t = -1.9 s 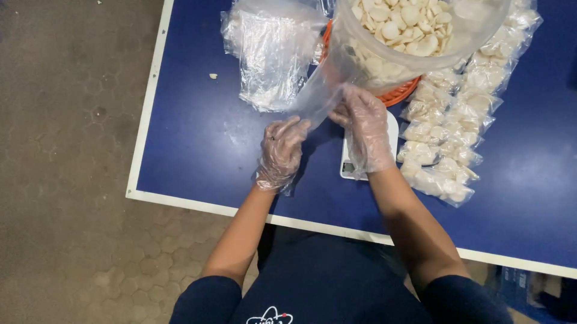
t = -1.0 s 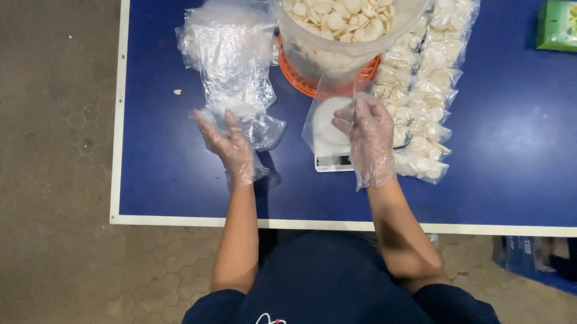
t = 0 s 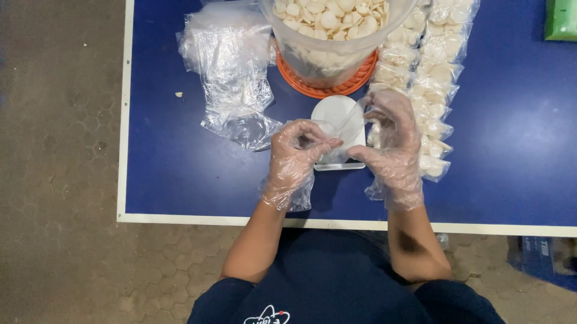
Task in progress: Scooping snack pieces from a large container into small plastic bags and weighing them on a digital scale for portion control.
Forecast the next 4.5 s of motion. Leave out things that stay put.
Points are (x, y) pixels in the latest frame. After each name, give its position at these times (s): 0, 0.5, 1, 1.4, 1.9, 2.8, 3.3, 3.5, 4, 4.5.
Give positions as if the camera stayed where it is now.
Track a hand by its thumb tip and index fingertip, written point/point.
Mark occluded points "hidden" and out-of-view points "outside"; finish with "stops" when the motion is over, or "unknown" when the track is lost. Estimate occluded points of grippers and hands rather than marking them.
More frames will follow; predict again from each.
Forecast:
small clear plastic bag: (343, 137) (339, 148) (326, 202) (320, 201) (313, 198) (297, 183) (314, 171) (314, 161) (294, 129) (295, 111)
left hand: (341, 142)/(325, 134) (343, 150)/(329, 123) (338, 168)/(338, 164) (323, 144)/(322, 160) (316, 144)/(319, 143) (329, 192)/(332, 179) (330, 193)/(310, 143) (330, 190)/(319, 132) (311, 133)/(300, 115) (306, 119)/(294, 96)
right hand: (342, 153)/(376, 97) (344, 140)/(356, 136) (336, 158)/(341, 163) (343, 149)/(352, 173) (322, 154)/(321, 172) (310, 193)/(299, 177) (305, 191)/(316, 183) (304, 195)/(317, 186) (309, 106)/(313, 109) (343, 47)/(333, 12)

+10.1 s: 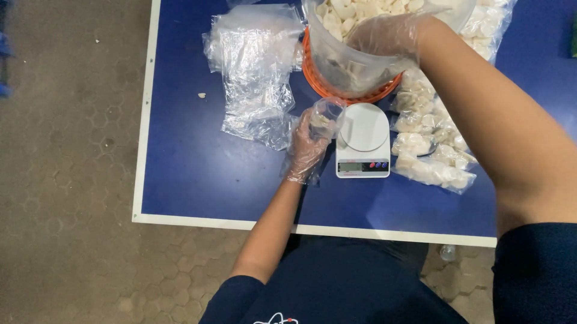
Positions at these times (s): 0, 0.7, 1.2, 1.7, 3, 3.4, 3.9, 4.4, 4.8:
handful of pale snack pieces: hidden hidden hidden hidden hidden hidden (365, 18) (371, 58) (345, 87)
right hand: (361, 63)/(360, 74) (350, 38)/(349, 25) unknown

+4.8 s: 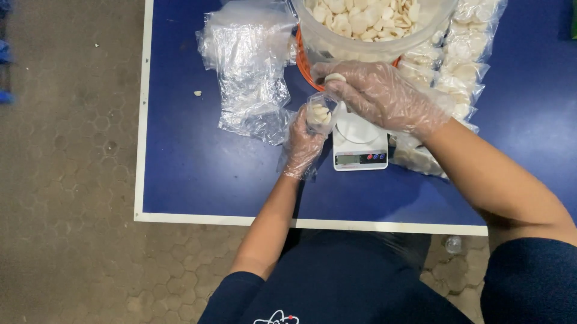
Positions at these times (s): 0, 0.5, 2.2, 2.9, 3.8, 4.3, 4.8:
right hand: (332, 83)/(314, 70) outside outside/(376, 9) (331, 95)/(315, 92) (332, 105)/(336, 103) (351, 101)/(306, 87) (373, 36)/(345, 19)

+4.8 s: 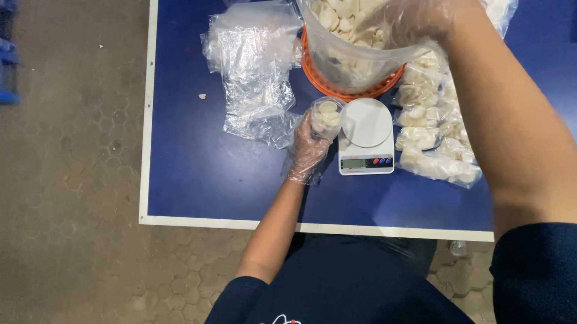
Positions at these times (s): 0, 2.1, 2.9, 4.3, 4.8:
small clear plastic bag: (326, 117) (327, 116) (328, 121) (359, 111) (350, 120)
left hand: (335, 127)/(319, 107) (334, 127)/(321, 107) (341, 127)/(329, 110) (331, 118)/(327, 108) (341, 131)/(335, 118)
right hand: (379, 40)/(351, 23) (350, 31)/(350, 23) (339, 110)/(322, 96) (369, 107)/(375, 93) (358, 131)/(356, 117)

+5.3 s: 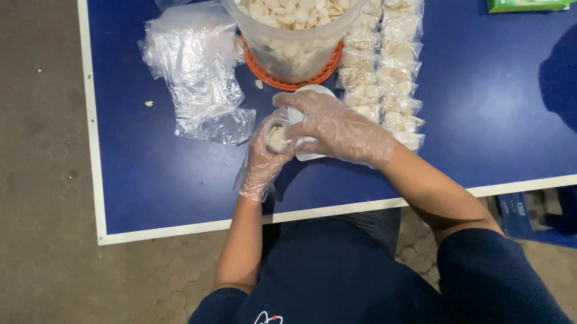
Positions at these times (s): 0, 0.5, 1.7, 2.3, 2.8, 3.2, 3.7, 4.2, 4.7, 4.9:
small clear plastic bag: (280, 135) (283, 139) (235, 135) (244, 138) (287, 141) (322, 131) (342, 159) (320, 126) (318, 118) (319, 117)
small broken snack piece: (259, 85) (259, 85) (257, 106) (268, 118) hidden hidden hidden hidden hidden hidden
left hand: (304, 146)/(282, 114) (296, 147)/(282, 119) (247, 130)/(232, 127) (261, 134)/(244, 130) (308, 147)/(289, 129) (332, 158)/(315, 114) (338, 145)/(344, 135) (317, 118)/(304, 106) (313, 108)/(307, 102) (315, 112)/(322, 105)
right hand: (294, 146)/(294, 134) (289, 133)/(283, 111) (254, 112)/(247, 109) (265, 120)/(259, 113) (295, 135)/(299, 135) (331, 121)/(337, 112) (332, 110)/(347, 104) (319, 136)/(329, 119) (313, 139)/(321, 112) (314, 137)/(324, 106)

